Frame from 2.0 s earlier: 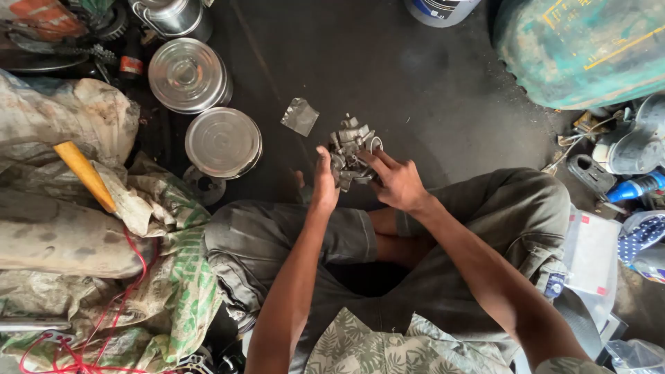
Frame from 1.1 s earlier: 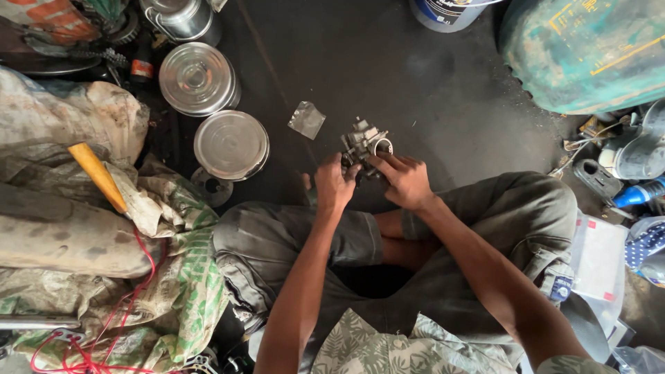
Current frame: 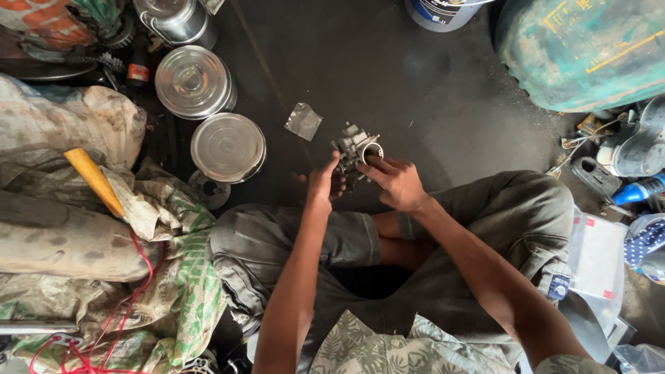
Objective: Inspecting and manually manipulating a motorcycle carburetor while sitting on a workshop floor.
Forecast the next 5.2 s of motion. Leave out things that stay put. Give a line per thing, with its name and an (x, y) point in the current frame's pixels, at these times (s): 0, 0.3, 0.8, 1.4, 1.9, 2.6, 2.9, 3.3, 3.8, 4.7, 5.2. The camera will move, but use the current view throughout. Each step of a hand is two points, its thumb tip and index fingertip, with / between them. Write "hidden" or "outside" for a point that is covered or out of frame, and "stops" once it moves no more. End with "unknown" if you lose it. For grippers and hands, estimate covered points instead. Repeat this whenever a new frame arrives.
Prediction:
left hand: (335, 153)/(339, 172) (340, 157)/(342, 171) (352, 166)/(340, 164) (352, 164)/(342, 154) (351, 167)/(341, 162) (351, 166)/(338, 162) (338, 159)/(332, 174) (325, 157)/(337, 177) (333, 164)/(335, 174) (352, 169)/(336, 169) (329, 160)/(329, 153)

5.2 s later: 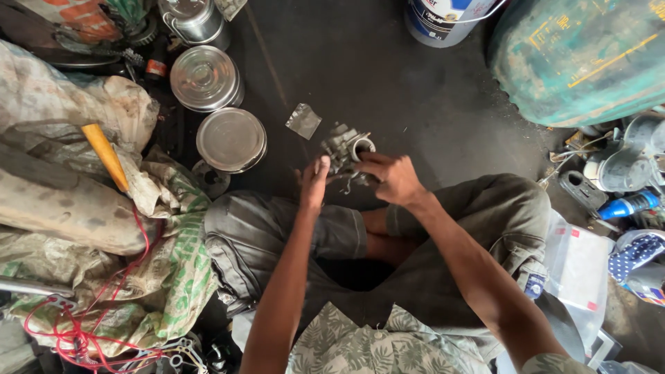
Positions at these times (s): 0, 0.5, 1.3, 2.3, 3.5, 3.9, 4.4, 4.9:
grey metal carburetor: (346, 154) (339, 176) (337, 177) (331, 168) (347, 176) stops
left hand: (325, 159)/(326, 154) (311, 163)/(323, 159) (310, 166)/(320, 162) (298, 166)/(314, 157) (340, 174)/(336, 165) (349, 177)/(336, 163) (365, 184)/(338, 168) (363, 184)/(338, 168)
right hand: (373, 180)/(357, 166) (364, 204)/(349, 177) (361, 197)/(346, 164) (349, 184)/(348, 190) (372, 164)/(368, 153) (370, 164)/(370, 150) (371, 173)/(376, 169) (369, 170)/(373, 169)

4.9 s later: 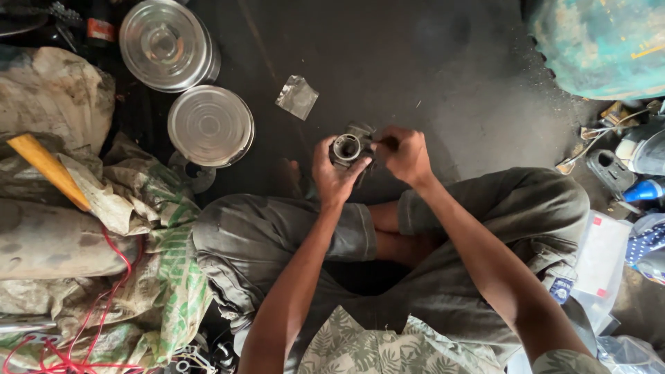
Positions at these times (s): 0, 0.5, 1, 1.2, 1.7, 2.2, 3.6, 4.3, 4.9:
right hand: (376, 143)/(380, 141) (372, 142)/(376, 137) (374, 144)/(378, 137) (374, 138)/(380, 139) (371, 141)/(376, 140) (370, 142)/(374, 138) (372, 140)/(379, 137) (372, 137)/(379, 138) (387, 131)/(386, 134)

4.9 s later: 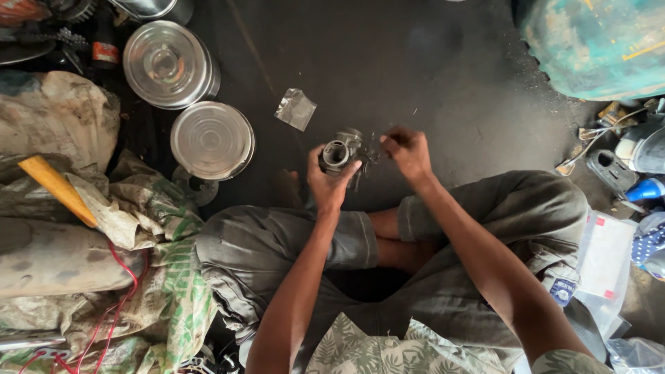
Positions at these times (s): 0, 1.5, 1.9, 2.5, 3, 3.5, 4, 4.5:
right hand: (384, 138)/(383, 141) (373, 152)/(376, 149) (372, 152)/(376, 150) (372, 154)/(373, 153) (372, 153)/(375, 149) stops

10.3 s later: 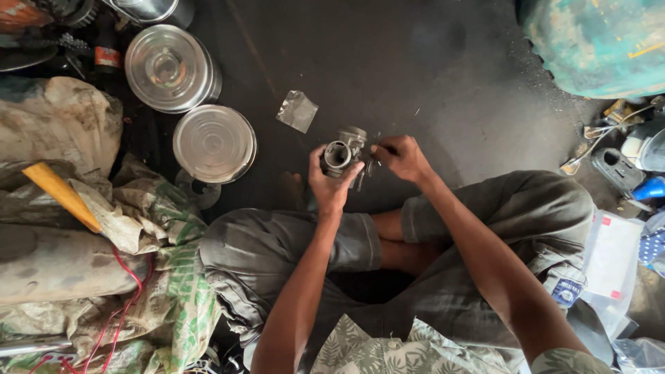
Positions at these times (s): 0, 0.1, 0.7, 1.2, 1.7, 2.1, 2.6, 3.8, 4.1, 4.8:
left hand: (361, 163)/(333, 146) (360, 163)/(332, 146) (358, 163)/(331, 147) (339, 157)/(321, 145) (319, 146)/(317, 136) (346, 157)/(330, 131) (338, 151)/(335, 135) (328, 149)/(324, 139) (348, 152)/(338, 137) (315, 141)/(342, 139)
right hand: (374, 148)/(379, 153) (373, 153)/(377, 153) (377, 149)/(385, 149) (362, 165)/(367, 146) (362, 161)/(366, 129) (369, 145)/(380, 141) (372, 168)/(373, 135) (367, 160)/(375, 136) (372, 143)/(381, 149) (369, 166)/(368, 135)

